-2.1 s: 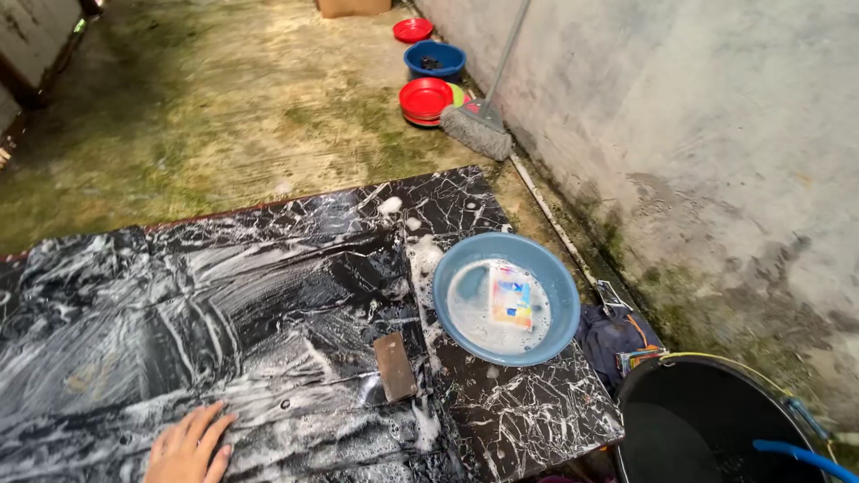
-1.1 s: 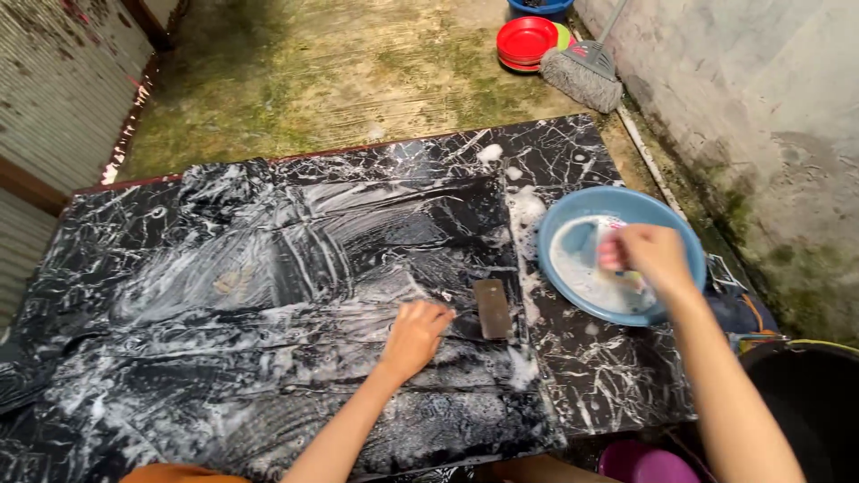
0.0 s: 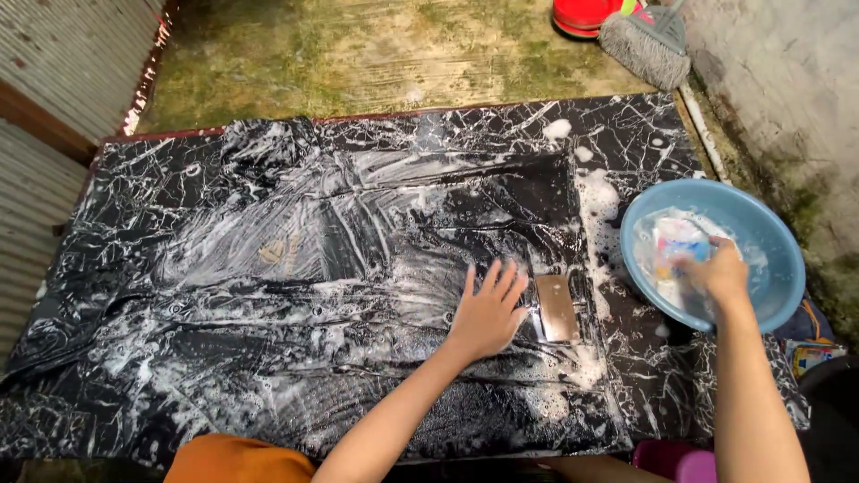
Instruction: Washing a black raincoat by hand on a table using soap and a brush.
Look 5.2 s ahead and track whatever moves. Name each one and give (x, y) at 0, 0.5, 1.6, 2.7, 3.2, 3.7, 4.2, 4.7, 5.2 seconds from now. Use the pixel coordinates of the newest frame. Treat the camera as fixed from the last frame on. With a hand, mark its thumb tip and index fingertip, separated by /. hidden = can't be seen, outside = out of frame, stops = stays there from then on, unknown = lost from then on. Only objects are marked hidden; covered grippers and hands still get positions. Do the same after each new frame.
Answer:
brown scrub brush: (554, 307) (554, 307) (554, 307) (554, 307) (548, 275) (480, 218) (480, 262) (532, 159) (523, 130)
colorful detergent sachet: (679, 251) (536, 228) (470, 272) (683, 261) (697, 245) stops
left hand: (525, 315)/(517, 277) (486, 314)/(480, 288) (452, 260)/(447, 256) (458, 253)/(441, 220) (378, 250)/(365, 223) (380, 256)/(360, 228) (383, 245)/(363, 218) (397, 222)/(393, 200) (360, 159)/(361, 139)
right hand: (672, 265)/(715, 239) (543, 238)/(542, 233) (461, 262)/(462, 260) (679, 230)/(714, 218) (527, 276)/(539, 251) (469, 234)/(485, 232) (495, 265)/(506, 271) (514, 177)/(526, 174) (502, 145)/(518, 137)

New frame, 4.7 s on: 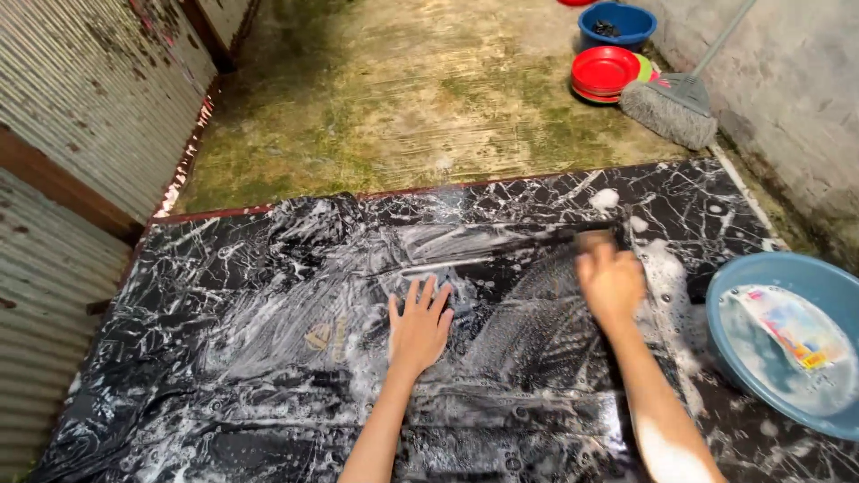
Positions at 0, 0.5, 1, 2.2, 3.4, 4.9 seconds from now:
brown scrub brush: (597, 248) (586, 221) (489, 234) (208, 350) (270, 339) (271, 338)
left hand: (450, 312)/(444, 287) (406, 244)/(406, 223) (335, 280)/(324, 255) (182, 407)/(167, 387) (188, 399)/(159, 386) (228, 383)/(208, 370)
right hand: (575, 264)/(587, 260) (558, 230)/(574, 221) (477, 253)/(486, 241) (207, 374)/(201, 353) (268, 363)/(263, 348) (277, 344)/(269, 328)

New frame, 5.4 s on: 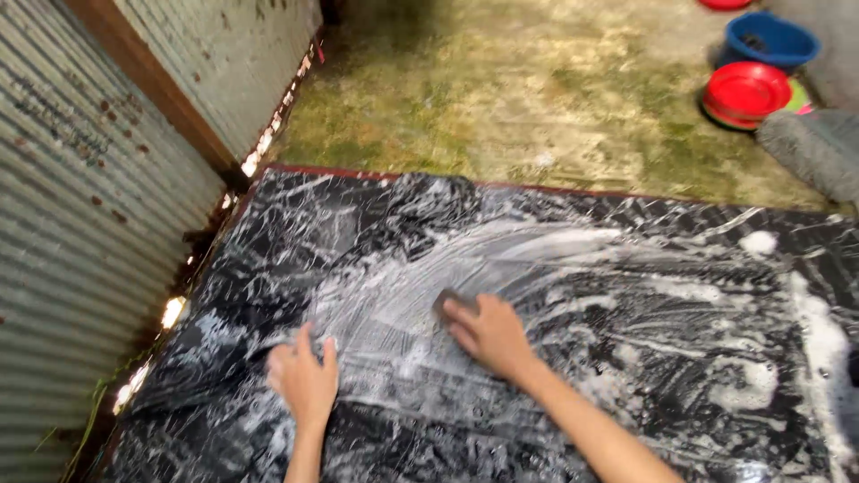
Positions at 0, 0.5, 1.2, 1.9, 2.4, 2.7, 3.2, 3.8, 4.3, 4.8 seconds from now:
brown scrub brush: (452, 307) (692, 276) (588, 264) (518, 316) (673, 339) (558, 390) (566, 425) (731, 459) outside outside
black raincoat: (463, 369) (463, 369) (463, 369) (463, 369) (463, 369) (463, 369) (463, 369) (463, 369) (463, 369) (491, 378)
left hand: (331, 344)/(304, 325) (443, 339)/(436, 307) (487, 309)/(476, 275) (477, 301)/(471, 272) (459, 312)/(450, 282) (462, 322)/(455, 291) (474, 332)/(455, 297) (477, 337)/(462, 303) outside (696, 449)/(686, 448)
right hand: (469, 316)/(467, 295) (662, 280)/(676, 275) (583, 260)/(583, 278) (528, 334)/(525, 315) (642, 350)/(673, 350) (563, 416)/(556, 384) (593, 442)/(590, 412) (738, 477)/(731, 459) outside outside/(811, 472)

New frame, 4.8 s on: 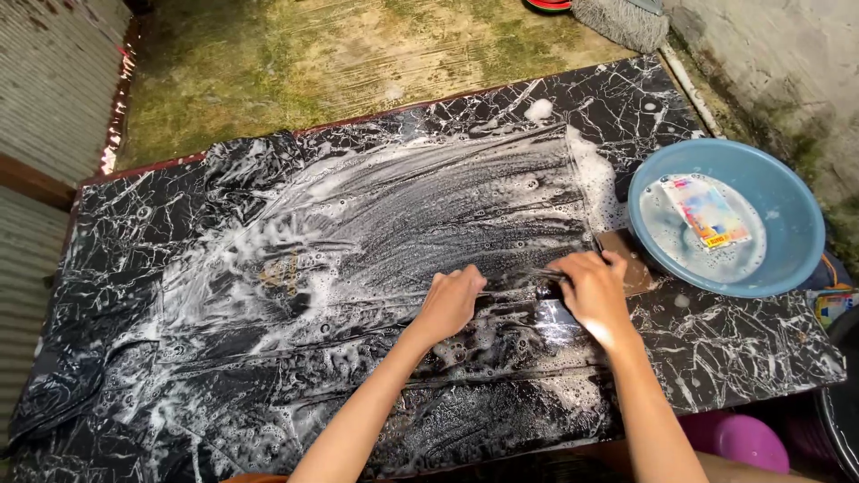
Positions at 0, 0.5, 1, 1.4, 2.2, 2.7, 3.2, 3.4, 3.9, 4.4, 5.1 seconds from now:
brown scrub brush: (624, 260) (624, 260) (624, 260) (624, 260) (624, 260) (624, 260) (624, 260) (620, 258) (609, 252) (527, 293) (503, 225)
left hand: (478, 281)/(475, 284) (504, 332)/(506, 296) (490, 330)/(502, 294) (521, 324)/(520, 283) (536, 310)/(550, 285) (508, 309)/(516, 291) (531, 303)/(535, 290) (543, 322)/(541, 310) (524, 342)/(510, 302) (446, 337)/(453, 313) (434, 341)/(445, 328)
right hand: (555, 285)/(552, 263) (594, 306)/(586, 290) (598, 311)/(589, 295) (614, 307)/(605, 296) (617, 306)/(606, 294) (618, 305)/(607, 294) (634, 302)/(626, 284) (642, 291)/(640, 272) (582, 275)/(599, 255) (513, 317)/(522, 309) (481, 262)/(488, 246)

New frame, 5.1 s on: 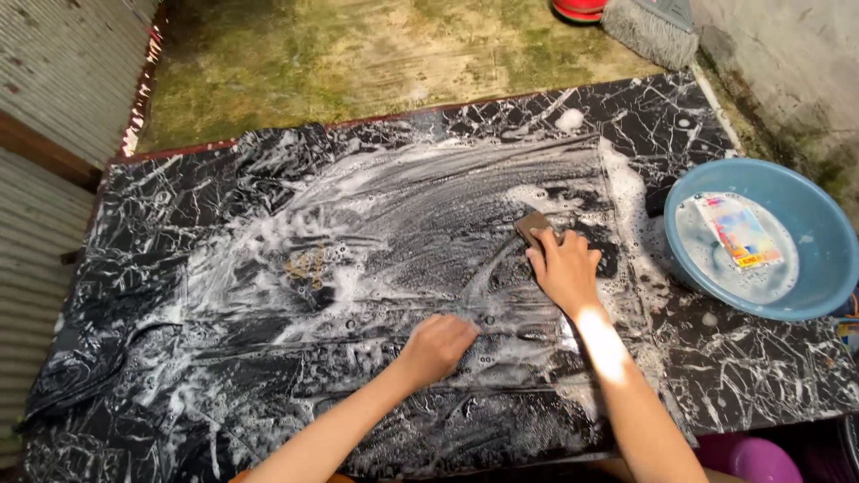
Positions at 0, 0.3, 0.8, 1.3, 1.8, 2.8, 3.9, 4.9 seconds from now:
brown scrub brush: (536, 231) (536, 227) (586, 207) (456, 186) (327, 198) (556, 149) (581, 157) (522, 292)
left hand: (462, 343)/(474, 330) (468, 340)/(477, 333) (459, 246)/(448, 216) (406, 224)/(389, 201) (310, 239)/(295, 219) (331, 225)/(302, 209) (332, 226)/(303, 210) (324, 242)/(299, 218)
right hand: (511, 266)/(518, 251) (539, 247)/(540, 239) (557, 225)/(570, 221) (448, 206)/(452, 191) (335, 210)/(332, 196) (526, 164)/(539, 153) (551, 172)/(568, 160) (533, 303)/(551, 299)

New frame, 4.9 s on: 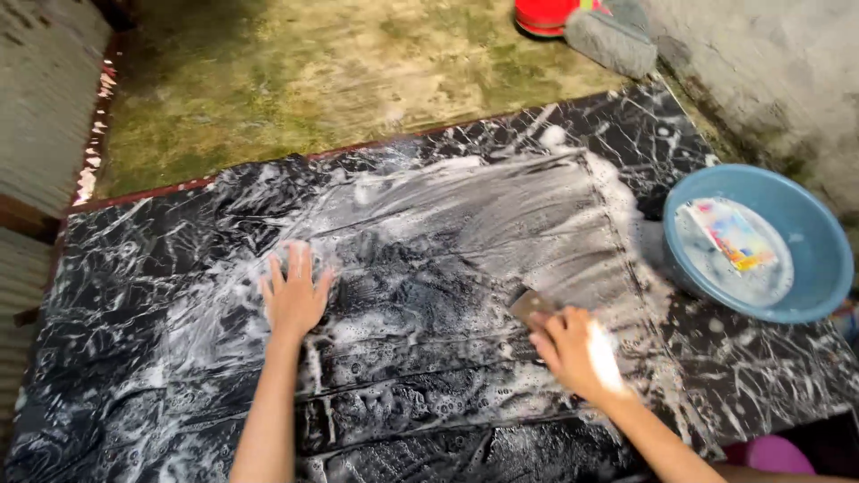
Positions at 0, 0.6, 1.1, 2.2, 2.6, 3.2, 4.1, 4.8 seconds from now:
brown scrub brush: (533, 309) (305, 259) (208, 261) (288, 214) (309, 237) (345, 239) (357, 326) (371, 200)
left hand: (323, 270)/(295, 247) (217, 324)/(195, 305) (168, 371)/(163, 353) (117, 382)/(110, 359) (198, 346)/(172, 335) (202, 347)/(182, 336) stops
right hand: (546, 319)/(562, 314) (320, 277)/(315, 261) (206, 293)/(205, 280) (282, 248)/(286, 239) (320, 254)/(324, 244) (349, 263)/(345, 253) (377, 329)/(371, 310) (378, 213)/(381, 198)

